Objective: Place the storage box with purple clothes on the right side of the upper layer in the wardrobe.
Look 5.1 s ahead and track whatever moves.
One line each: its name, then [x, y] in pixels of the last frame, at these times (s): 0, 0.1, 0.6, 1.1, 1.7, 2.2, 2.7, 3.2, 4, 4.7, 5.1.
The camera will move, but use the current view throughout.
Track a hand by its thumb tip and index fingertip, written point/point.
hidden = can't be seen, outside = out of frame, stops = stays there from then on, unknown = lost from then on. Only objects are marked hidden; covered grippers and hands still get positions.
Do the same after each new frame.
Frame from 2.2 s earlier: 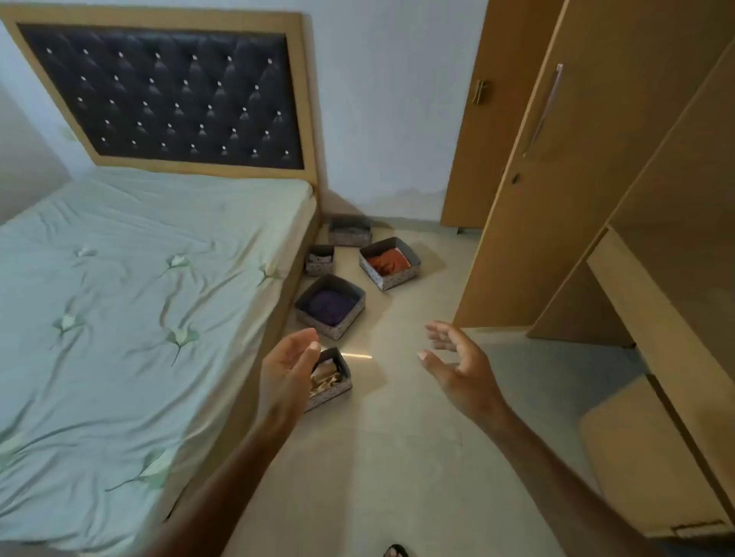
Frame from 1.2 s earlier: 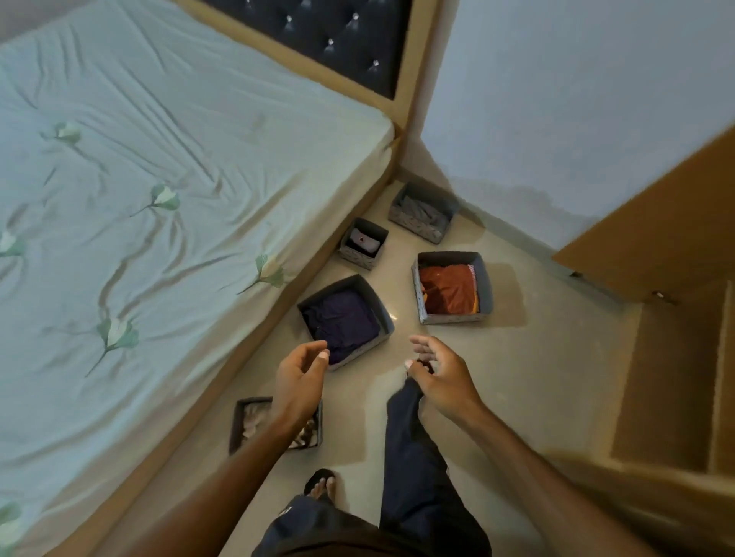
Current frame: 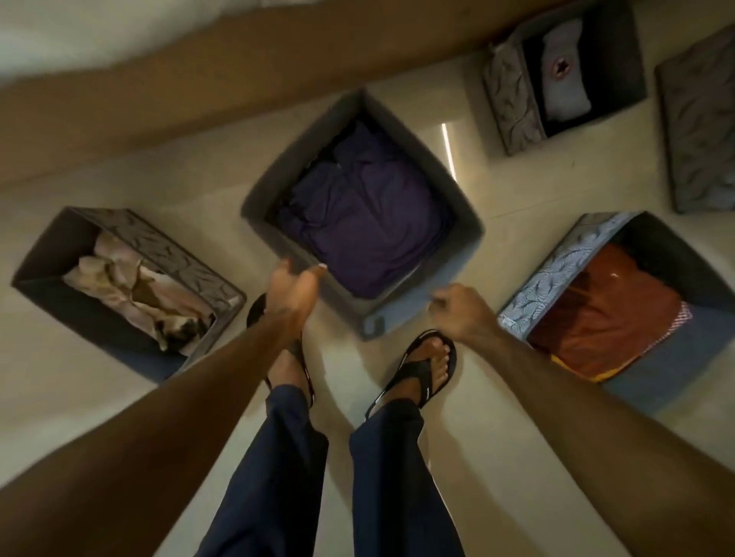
storage box with purple clothes: [363, 212] [362, 218] [364, 221] [452, 295] hidden hidden hidden hidden hidden hidden hidden
left hand: [326, 264]/[298, 257] [305, 255]/[278, 242] [314, 246]/[282, 226] [349, 339]/[298, 257] unknown
right hand: [432, 306]/[424, 297] [421, 312]/[415, 307] [441, 245]/[435, 247] [636, 399]/[603, 372] unknown

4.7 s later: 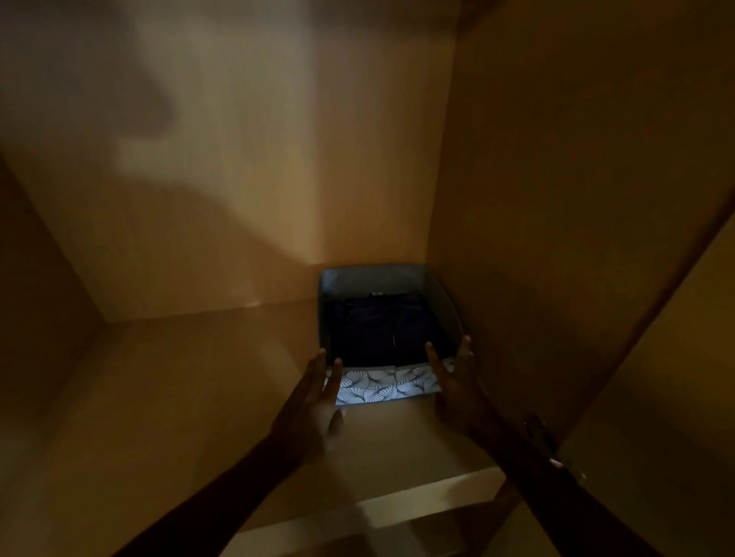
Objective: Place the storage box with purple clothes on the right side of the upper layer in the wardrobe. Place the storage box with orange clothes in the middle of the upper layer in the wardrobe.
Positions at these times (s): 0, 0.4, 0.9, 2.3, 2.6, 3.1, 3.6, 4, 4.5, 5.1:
storage box with purple clothes: [385, 333] [388, 319] [387, 314] hidden hidden hidden hidden hidden hidden hidden
left hand: [344, 409]/[334, 360] [371, 392]/[348, 336] [375, 386]/[351, 334] unknown
right hand: [442, 390]/[443, 339] [446, 375]/[436, 319] [438, 370]/[436, 315] unknown

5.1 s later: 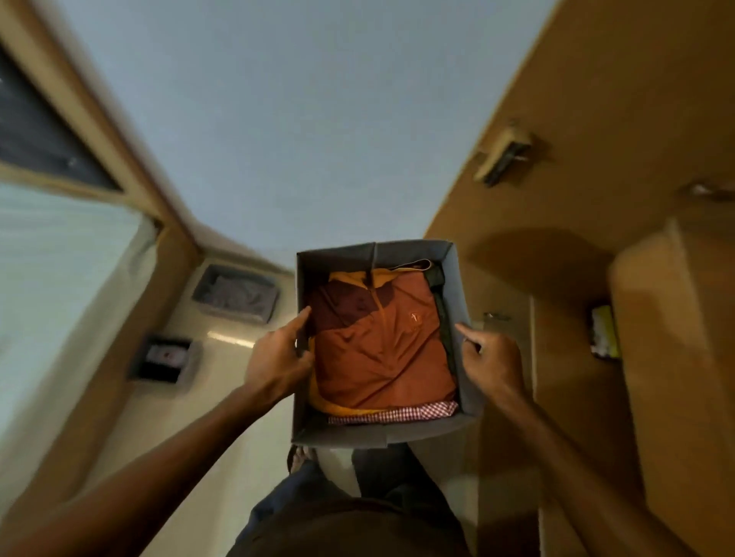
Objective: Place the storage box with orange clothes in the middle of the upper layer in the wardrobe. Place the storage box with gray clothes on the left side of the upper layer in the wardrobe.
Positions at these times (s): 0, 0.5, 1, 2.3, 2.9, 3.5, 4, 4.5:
storage box with orange clothes: [382, 342] [617, 313] outside outside outside outside outside outside
left hand: [307, 350]/[309, 302] [572, 256]/[601, 218] outside outside outside outside outside [637, 289]/[640, 278]
right hand: [469, 341]/[459, 323] outside outside outside outside outside outside [691, 333]/[727, 318]

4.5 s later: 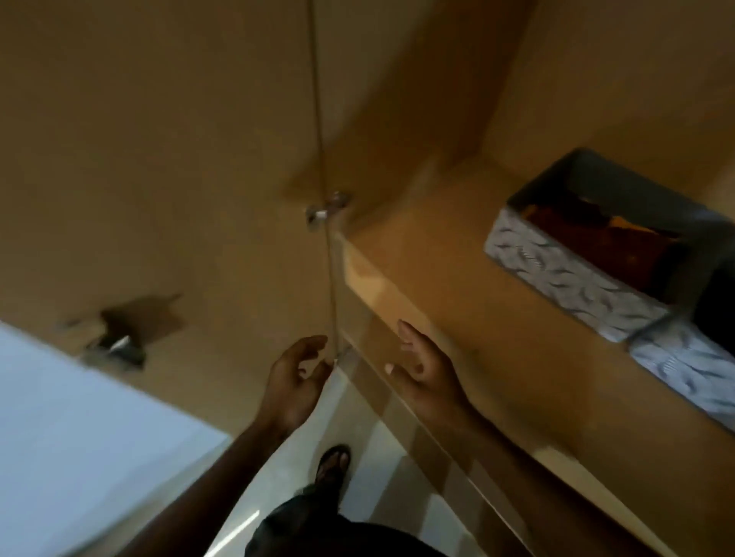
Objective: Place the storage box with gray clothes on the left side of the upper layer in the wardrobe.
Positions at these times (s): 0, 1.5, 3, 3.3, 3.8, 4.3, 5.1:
storage box with gray clothes: hidden outside outside outside outside outside [342, 291]
left hand: [330, 358]/[327, 339] outside outside outside outside outside [300, 269]/[313, 272]
right hand: [388, 363]/[398, 321] outside outside outside outside outside/[245, 540] [416, 300]/[415, 275]

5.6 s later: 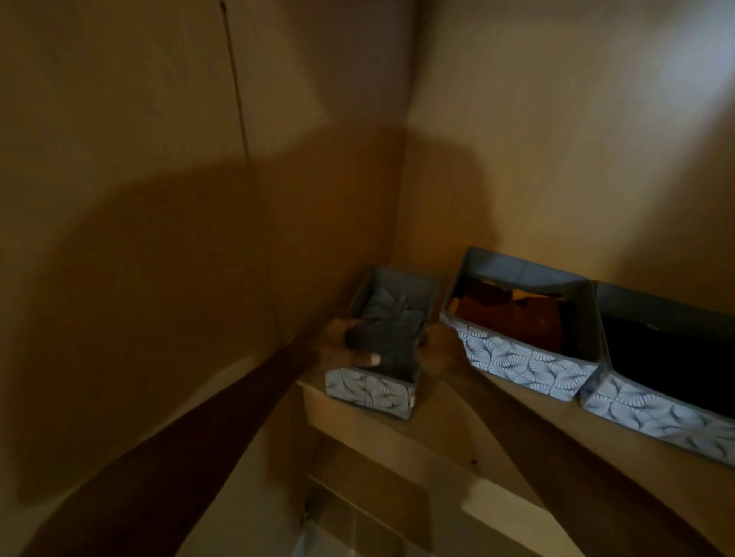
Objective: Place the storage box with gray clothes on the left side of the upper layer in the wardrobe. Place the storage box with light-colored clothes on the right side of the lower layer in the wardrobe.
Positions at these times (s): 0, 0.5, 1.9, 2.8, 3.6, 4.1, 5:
storage box with gray clothes: [384, 341] [391, 304] [406, 280] stops
left hand: [372, 363]/[374, 333] [361, 319]/[358, 307] [373, 345]/[370, 284] [297, 476]/[292, 458] unknown
right hand: [412, 340]/[412, 342] [407, 336]/[404, 317] [408, 307]/[412, 284] [355, 441]/[347, 412] outside unknown

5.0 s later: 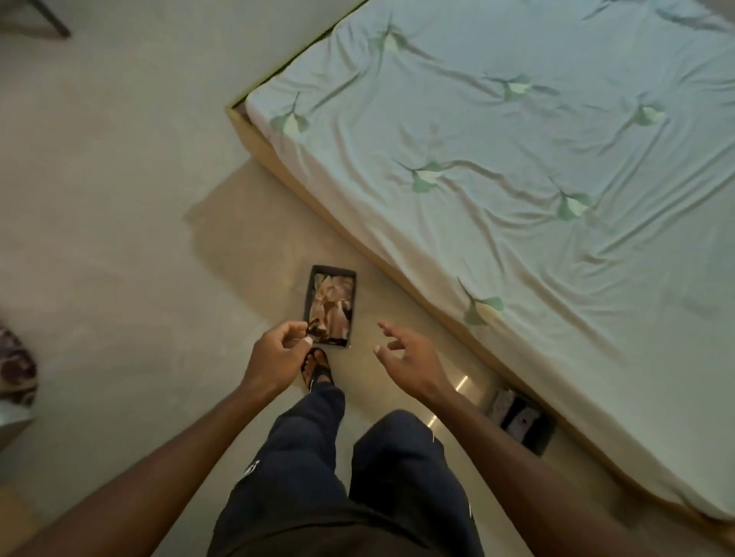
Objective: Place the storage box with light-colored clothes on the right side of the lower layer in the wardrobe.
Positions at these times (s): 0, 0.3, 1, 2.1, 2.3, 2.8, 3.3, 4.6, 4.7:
storage box with light-colored clothes: [331, 306] [331, 306] [327, 310] [387, 412] [427, 466] outside outside hidden hidden
left hand: [309, 338]/[309, 325] [302, 315]/[298, 311] [324, 338]/[321, 341] [423, 461]/[428, 459] [483, 530]/[479, 524] outside outside unknown
right hand: [375, 345]/[379, 317] [347, 311]/[344, 306] [333, 287]/[336, 284] [357, 370]/[364, 368] [394, 426]/[398, 421] outside outside unknown

